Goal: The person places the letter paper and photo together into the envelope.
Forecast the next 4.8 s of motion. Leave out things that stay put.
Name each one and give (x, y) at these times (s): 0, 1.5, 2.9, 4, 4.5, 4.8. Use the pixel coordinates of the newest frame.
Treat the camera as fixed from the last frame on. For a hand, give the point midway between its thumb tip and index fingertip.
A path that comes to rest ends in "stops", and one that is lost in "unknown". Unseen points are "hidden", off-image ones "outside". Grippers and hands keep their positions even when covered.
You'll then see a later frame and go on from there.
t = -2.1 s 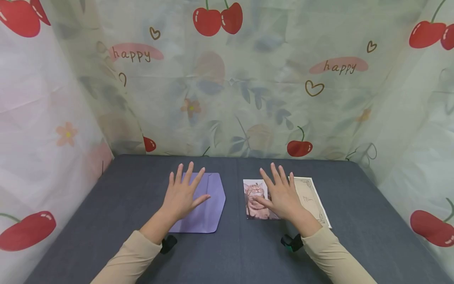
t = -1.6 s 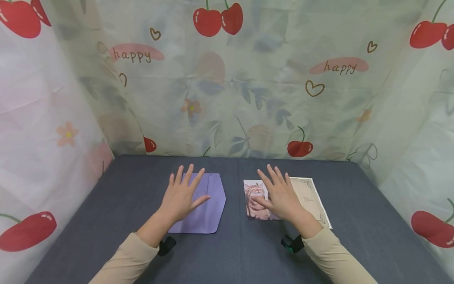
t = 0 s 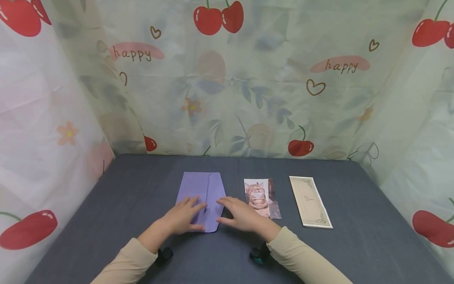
right hand: (217, 207) (215, 214) (215, 211) (259, 196) (274, 196) (274, 199)

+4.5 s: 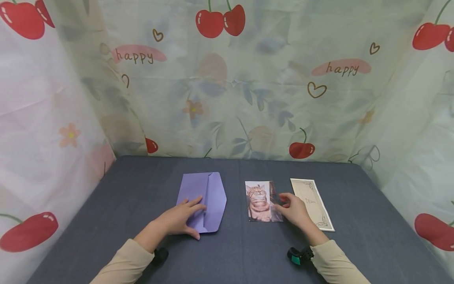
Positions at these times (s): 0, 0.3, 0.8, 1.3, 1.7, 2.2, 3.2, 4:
cat photo: (262, 200) (262, 200) (262, 200) (262, 199) (262, 197) (261, 192) (251, 191) (244, 194)
right hand: (276, 198) (275, 201) (275, 203) (275, 201) (276, 196) (275, 193) (266, 192) (258, 194)

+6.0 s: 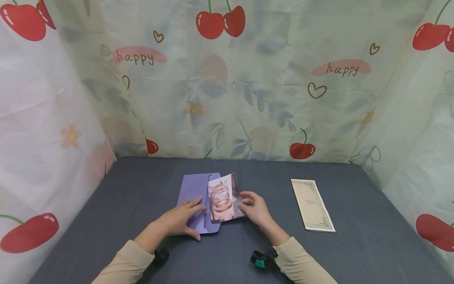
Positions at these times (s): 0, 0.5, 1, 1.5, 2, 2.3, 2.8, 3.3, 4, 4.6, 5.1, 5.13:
cat photo: (226, 198) (221, 199) (217, 199) (214, 199) (213, 198) (212, 198) (212, 198) stops
right hand: (239, 198) (234, 197) (231, 198) (228, 197) (224, 198) (222, 198) (220, 197) (218, 198) (214, 201) (211, 202) stops

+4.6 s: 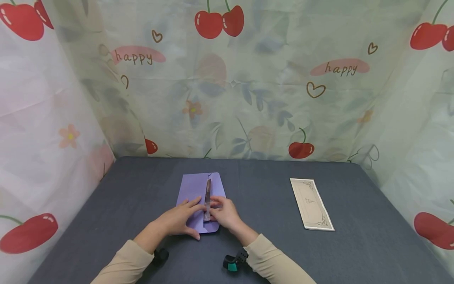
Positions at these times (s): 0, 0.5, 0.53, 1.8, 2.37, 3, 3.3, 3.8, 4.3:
right hand: (210, 202) (209, 203) (209, 203) (214, 204) (229, 202) (259, 198) (274, 197) (300, 194) (318, 197)

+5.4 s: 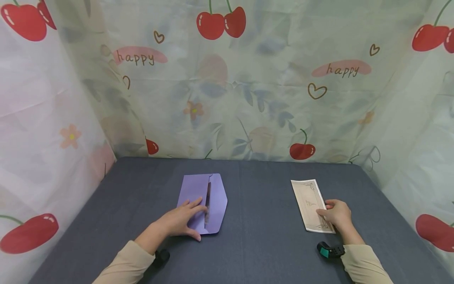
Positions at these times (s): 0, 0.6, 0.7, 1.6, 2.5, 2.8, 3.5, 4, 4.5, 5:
folded cream letter paper: (311, 205) (310, 203) (309, 203) (300, 197) (289, 194) (286, 194) (280, 195) (274, 195) (267, 195) (262, 197)
right hand: (320, 205) (319, 201) (319, 201) (308, 195) (299, 192) (296, 191) (289, 191) (282, 190) (276, 192) (271, 192)

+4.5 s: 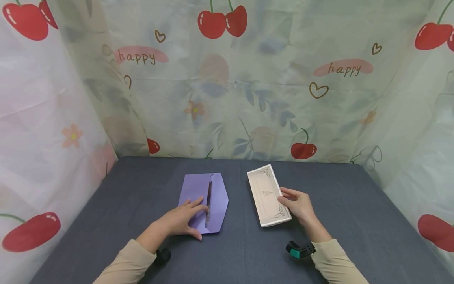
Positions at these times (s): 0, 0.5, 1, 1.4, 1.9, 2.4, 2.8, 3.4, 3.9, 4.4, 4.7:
folded cream letter paper: (268, 195) (263, 196) (258, 197) (255, 197) (251, 198) (246, 198) (243, 198) (239, 199) (236, 199) stops
right hand: (277, 191) (272, 192) (268, 192) (265, 193) (260, 193) (255, 193) (252, 194) (248, 194) (246, 194) stops

